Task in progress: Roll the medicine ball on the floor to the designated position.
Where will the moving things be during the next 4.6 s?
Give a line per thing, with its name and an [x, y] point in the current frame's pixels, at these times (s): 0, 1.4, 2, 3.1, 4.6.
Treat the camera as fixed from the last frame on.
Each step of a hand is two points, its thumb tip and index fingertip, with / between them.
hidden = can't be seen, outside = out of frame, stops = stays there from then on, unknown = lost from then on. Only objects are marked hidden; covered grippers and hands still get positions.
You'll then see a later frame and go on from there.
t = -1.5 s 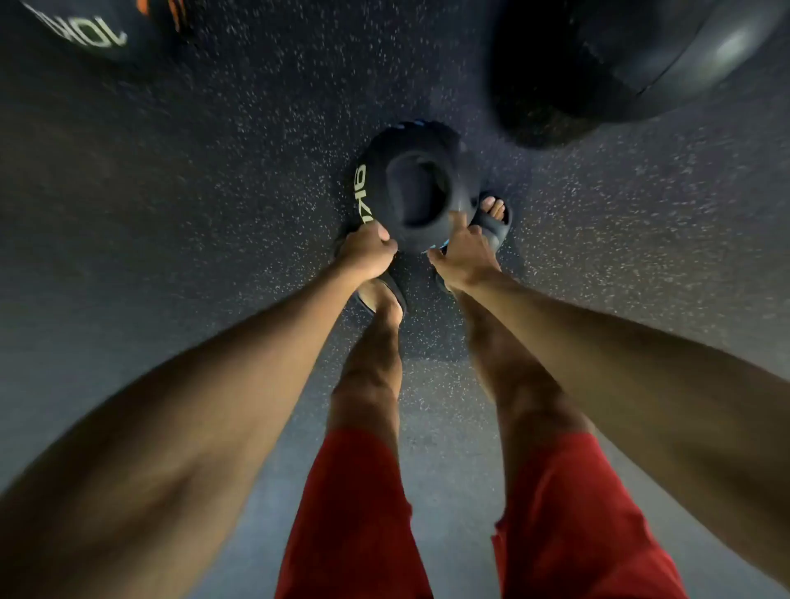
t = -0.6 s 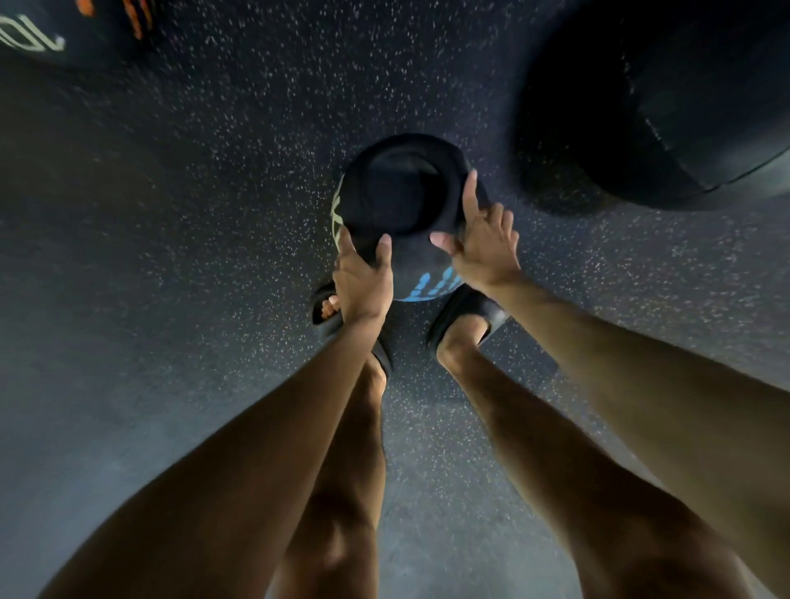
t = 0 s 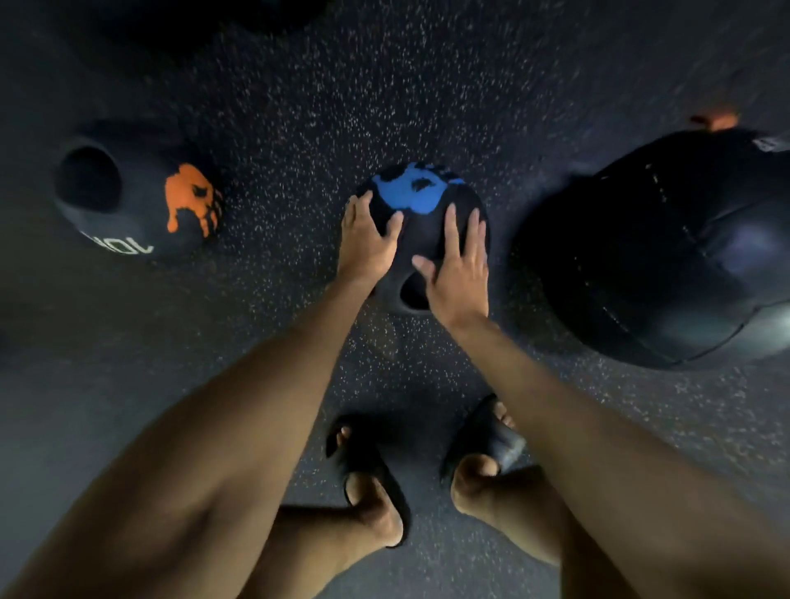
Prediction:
9 kg medicine ball with blue handprint: [415, 237] outside outside outside outside
left hand: [399, 218]/[365, 194] outside outside outside outside
right hand: [417, 247]/[454, 205] outside outside outside outside

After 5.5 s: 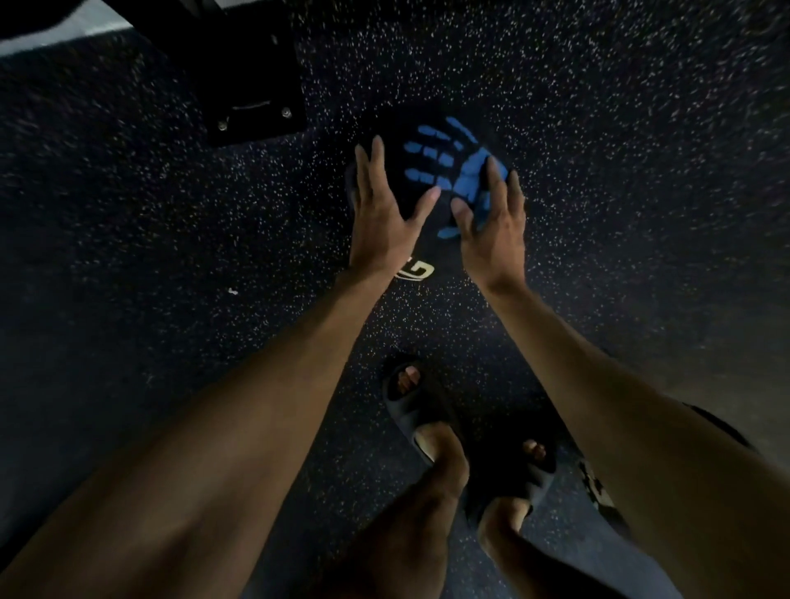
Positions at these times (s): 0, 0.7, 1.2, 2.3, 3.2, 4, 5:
9 kg medicine ball with blue handprint: [428, 195] [384, 184] [341, 197] [277, 215] stops
7 kg medicine ball with cream handprint: [611, 494] [611, 494] [611, 494] [716, 507] [638, 399] [512, 237] [446, 199]
left hand: [438, 189]/[379, 146] [331, 188]/[302, 160] [304, 241]/[266, 205] [693, 529]/[673, 472] [655, 441]/[570, 403] [506, 260]/[442, 245] [485, 366]/[453, 349]
right hand: [457, 200]/[492, 164] [382, 207]/[415, 151] [360, 260]/[351, 199] [747, 537]/[789, 501] [685, 427]/[682, 378] [559, 285]/[577, 217] [563, 307]/[538, 286]

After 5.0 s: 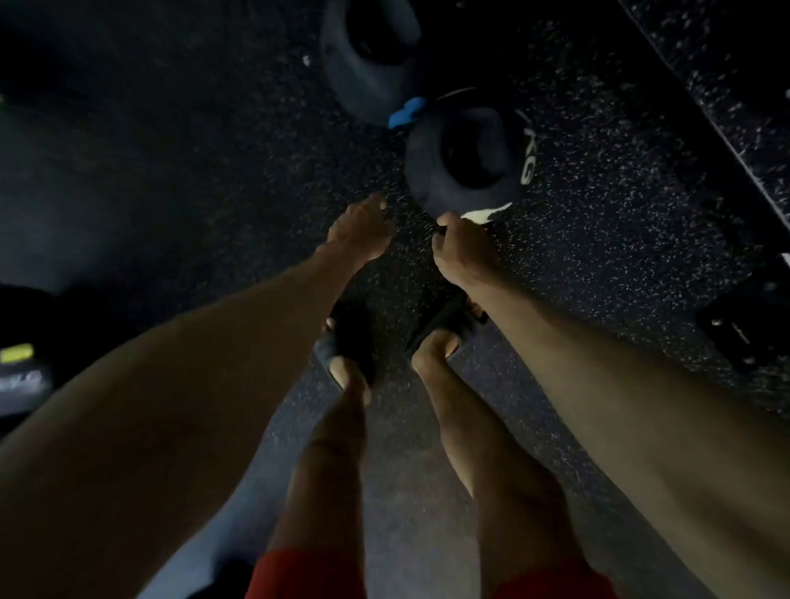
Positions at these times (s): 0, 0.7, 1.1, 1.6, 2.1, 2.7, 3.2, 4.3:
left hand: [382, 220]/[379, 204] outside outside outside outside outside outside outside
right hand: [439, 233]/[444, 221] outside outside outside outside outside outside outside

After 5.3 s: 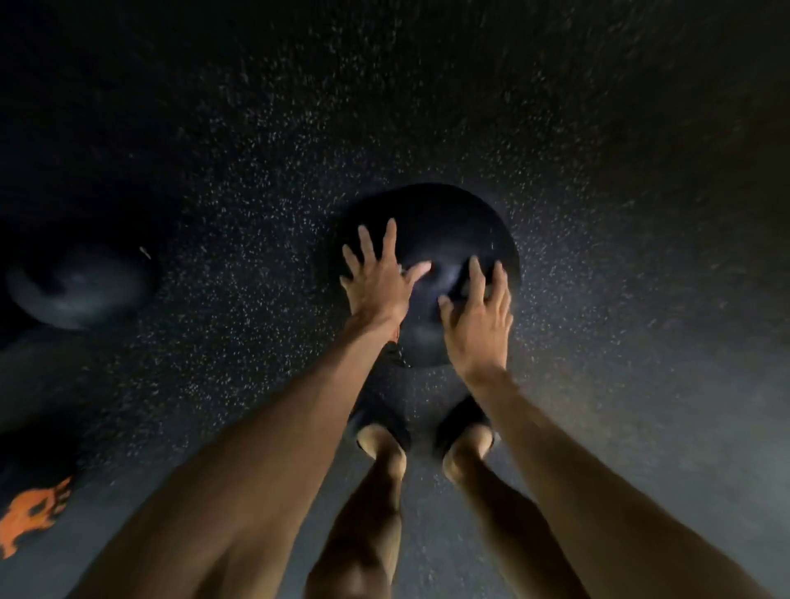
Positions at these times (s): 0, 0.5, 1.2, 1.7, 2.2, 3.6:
large black 4 kg ball with orange tabs: [428, 272] [443, 161] [444, 25] outside outside outside
left hand: [425, 252]/[388, 211] [469, 200]/[421, 141] outside outside outside outside
right hand: [442, 294]/[475, 258] [482, 83]/[501, 73] outside outside outside outside

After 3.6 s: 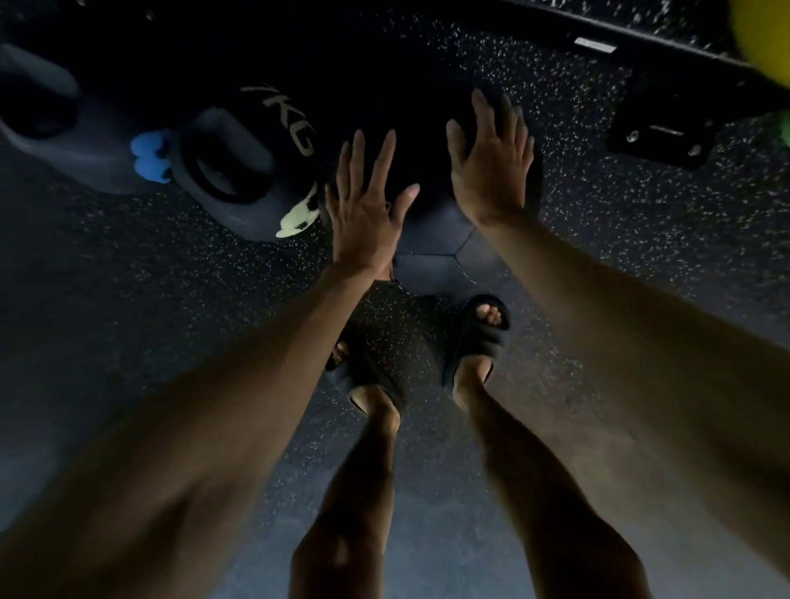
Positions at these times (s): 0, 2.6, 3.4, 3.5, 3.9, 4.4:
small plain black medicine ball: [151, 567] [151, 567] [153, 549] [148, 545] [119, 528] [112, 489]
left hand: [414, 185]/[386, 141] outside [130, 593]/[129, 573] [121, 588]/[113, 569] [76, 572]/[73, 549] [86, 540]/[70, 516]
right hand: [455, 128]/[481, 101] outside [141, 574]/[130, 544] [136, 564]/[139, 533] [128, 579]/[114, 557] [105, 502]/[95, 471]

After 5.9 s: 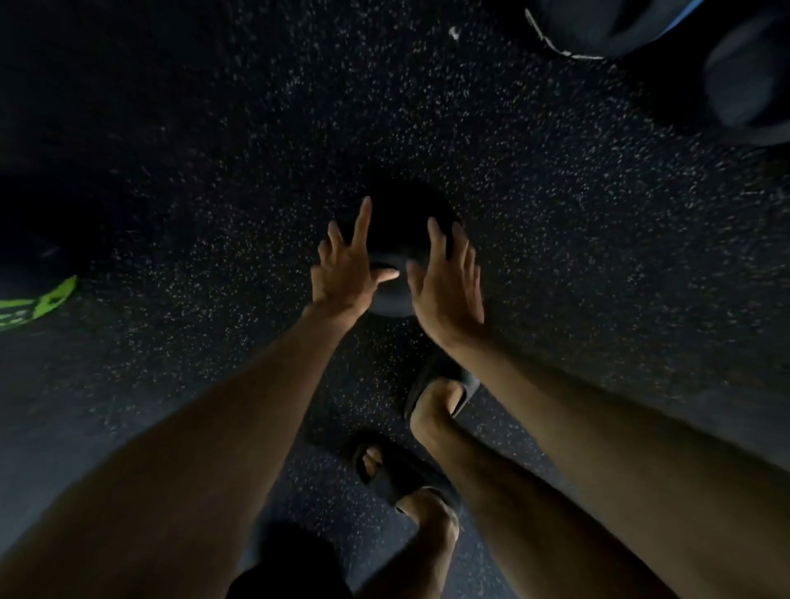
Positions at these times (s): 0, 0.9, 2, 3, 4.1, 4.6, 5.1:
small plain black medicine ball: [401, 249] [407, 101] outside outside outside outside hidden
left hand: [397, 272]/[363, 201] [404, 84]/[361, 12] outside outside outside outside outside
right hand: [413, 261]/[437, 220] [420, 30]/[449, 18] outside outside unknown

